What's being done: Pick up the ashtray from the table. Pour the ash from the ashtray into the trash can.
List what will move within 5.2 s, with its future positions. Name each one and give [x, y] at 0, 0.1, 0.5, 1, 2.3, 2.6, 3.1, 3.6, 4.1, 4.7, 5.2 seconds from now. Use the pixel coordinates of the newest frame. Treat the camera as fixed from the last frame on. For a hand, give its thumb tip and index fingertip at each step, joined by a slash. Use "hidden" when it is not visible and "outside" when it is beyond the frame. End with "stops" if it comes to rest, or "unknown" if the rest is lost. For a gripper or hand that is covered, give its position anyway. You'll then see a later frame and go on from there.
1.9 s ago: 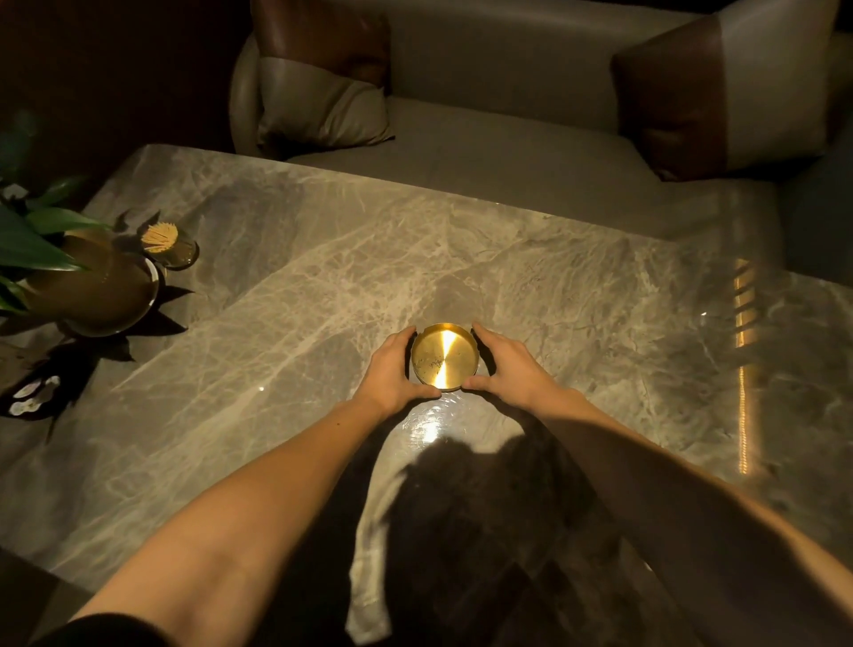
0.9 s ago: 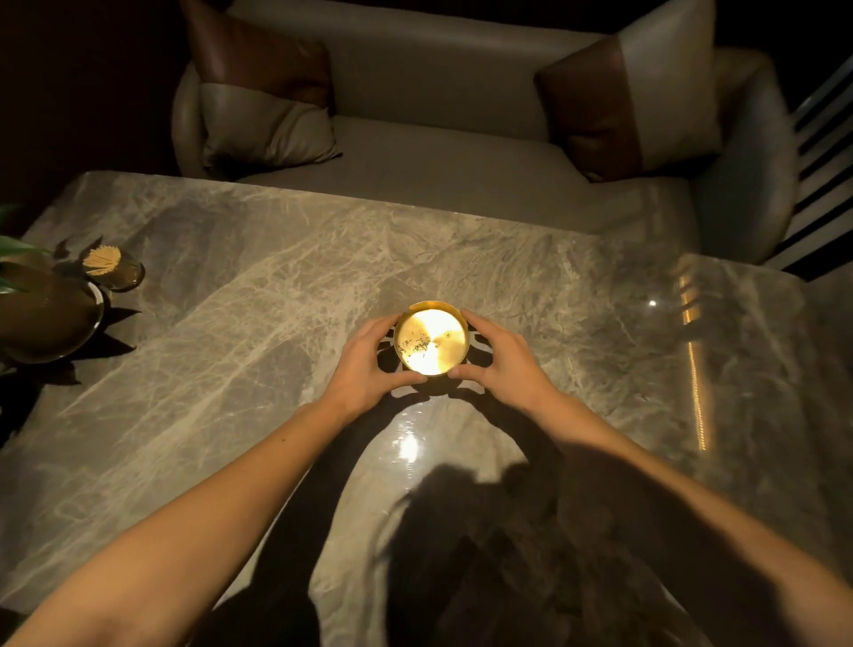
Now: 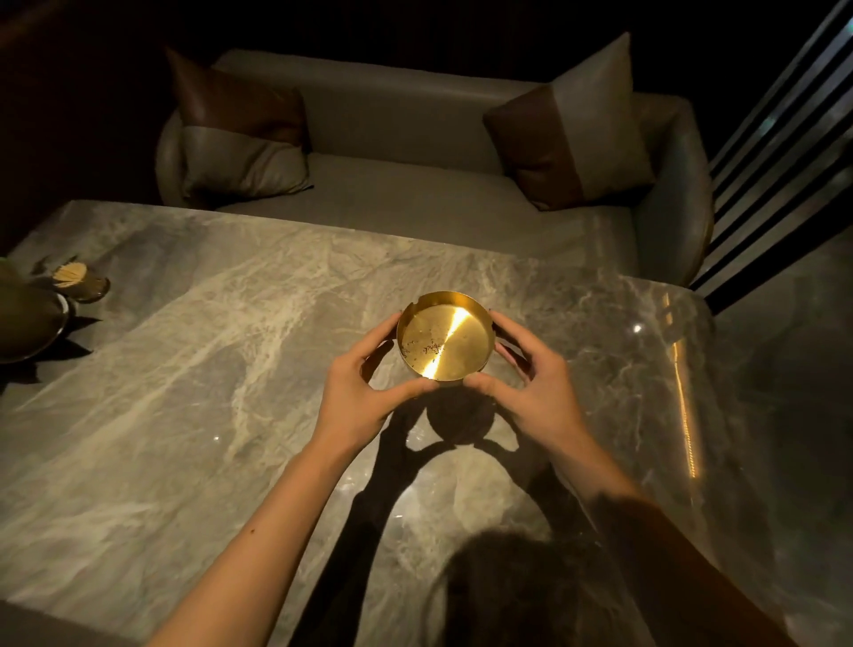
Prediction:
round gold metal ashtray: [445, 337] [434, 326] [389, 309] [483, 335] [821, 410] outside outside [776, 504] [714, 517] [693, 512] [681, 509]
left hand: [435, 386]/[403, 311] [427, 378]/[393, 303] [378, 361]/[356, 287] [479, 389]/[451, 307] [801, 462]/[761, 375] outside/[830, 405] outside/[828, 471] [793, 526]/[738, 491] [724, 525]/[699, 511] [694, 507]/[681, 511] [668, 496]/[660, 505]
right hand: [462, 381]/[484, 310] [452, 371]/[477, 301] [403, 357]/[433, 290] [505, 390]/[534, 320] outside outside outside [805, 528]/[790, 504] [736, 530]/[722, 515] [706, 514]/[699, 513] [694, 510]/[691, 510]

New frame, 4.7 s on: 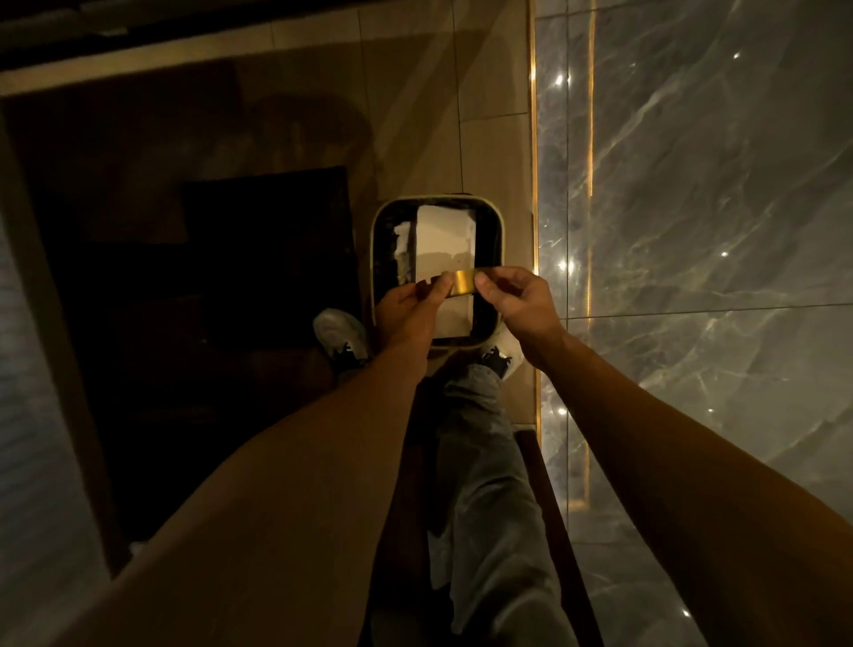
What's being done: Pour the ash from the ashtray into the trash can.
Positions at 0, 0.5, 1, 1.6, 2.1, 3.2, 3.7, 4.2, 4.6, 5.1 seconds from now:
round gold metal ashtray: [457, 283] [451, 278] [444, 268] [455, 274] [452, 280] [445, 274] [445, 268] [440, 266] [437, 270] [441, 276]
left hand: [449, 277]/[441, 284] [425, 262]/[427, 277] [445, 301]/[411, 250] [457, 313]/[435, 237] [465, 318]/[434, 242] [474, 310]/[441, 252] [470, 308]/[433, 242] [467, 303]/[430, 241] [466, 310]/[432, 248] [470, 311]/[435, 251]
right hand: [479, 281]/[482, 277] [472, 275]/[466, 276] [474, 277]/[457, 267] [481, 280]/[467, 276] [473, 269]/[465, 279] [453, 268]/[449, 221] [462, 279]/[455, 234] [458, 284]/[450, 241] [458, 290]/[446, 243] [453, 264]/[448, 218]

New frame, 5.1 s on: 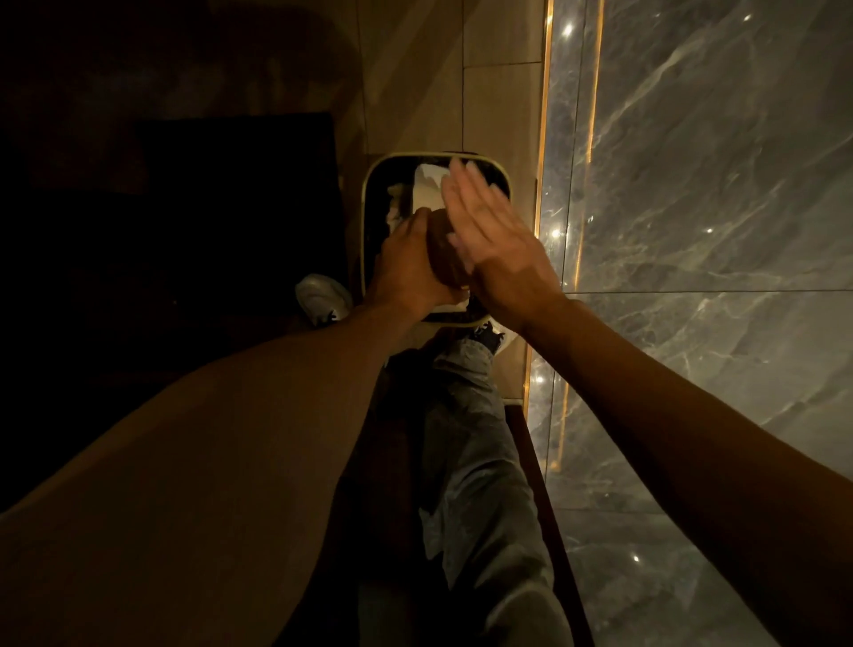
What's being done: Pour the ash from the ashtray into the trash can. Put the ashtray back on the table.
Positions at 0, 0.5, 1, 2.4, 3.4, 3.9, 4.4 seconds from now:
round gold metal ashtray: [443, 248] [447, 237] [442, 238] [492, 203] hidden hidden hidden
left hand: [473, 289]/[436, 219] [476, 281]/[439, 208] [475, 280]/[439, 207] [494, 149]/[483, 202] unknown
right hand: [459, 237]/[456, 181] [460, 260]/[450, 207] [457, 240]/[452, 188] [546, 191]/[527, 185] unknown

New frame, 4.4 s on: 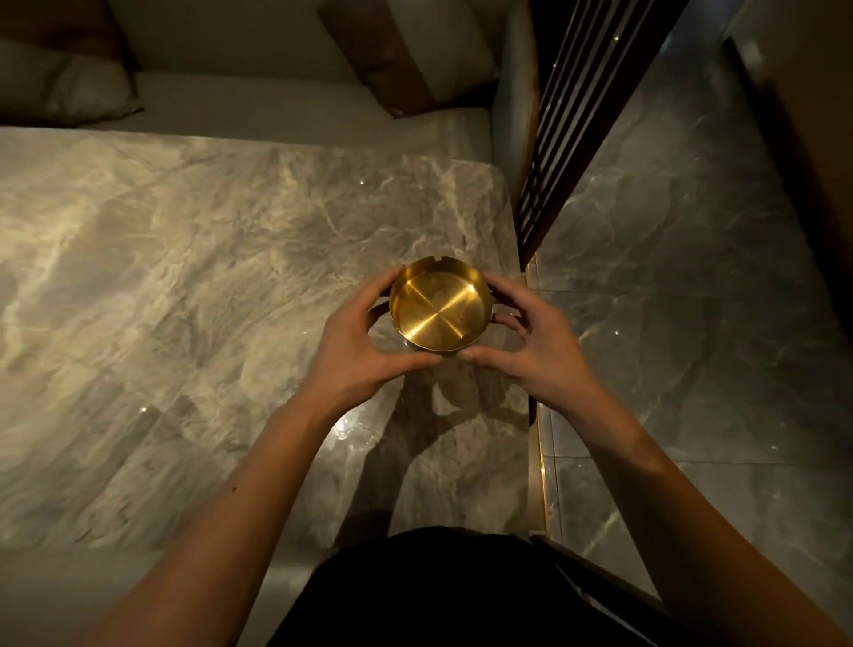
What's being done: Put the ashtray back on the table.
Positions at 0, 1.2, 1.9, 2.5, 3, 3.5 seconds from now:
round gold metal ashtray: [440, 306] [68, 289] outside outside outside outside
left hand: [439, 364]/[406, 270] [44, 339]/[41, 259] outside outside outside outside
right hand: [456, 359]/[474, 276] [81, 337]/[107, 261] outside outside outside outside

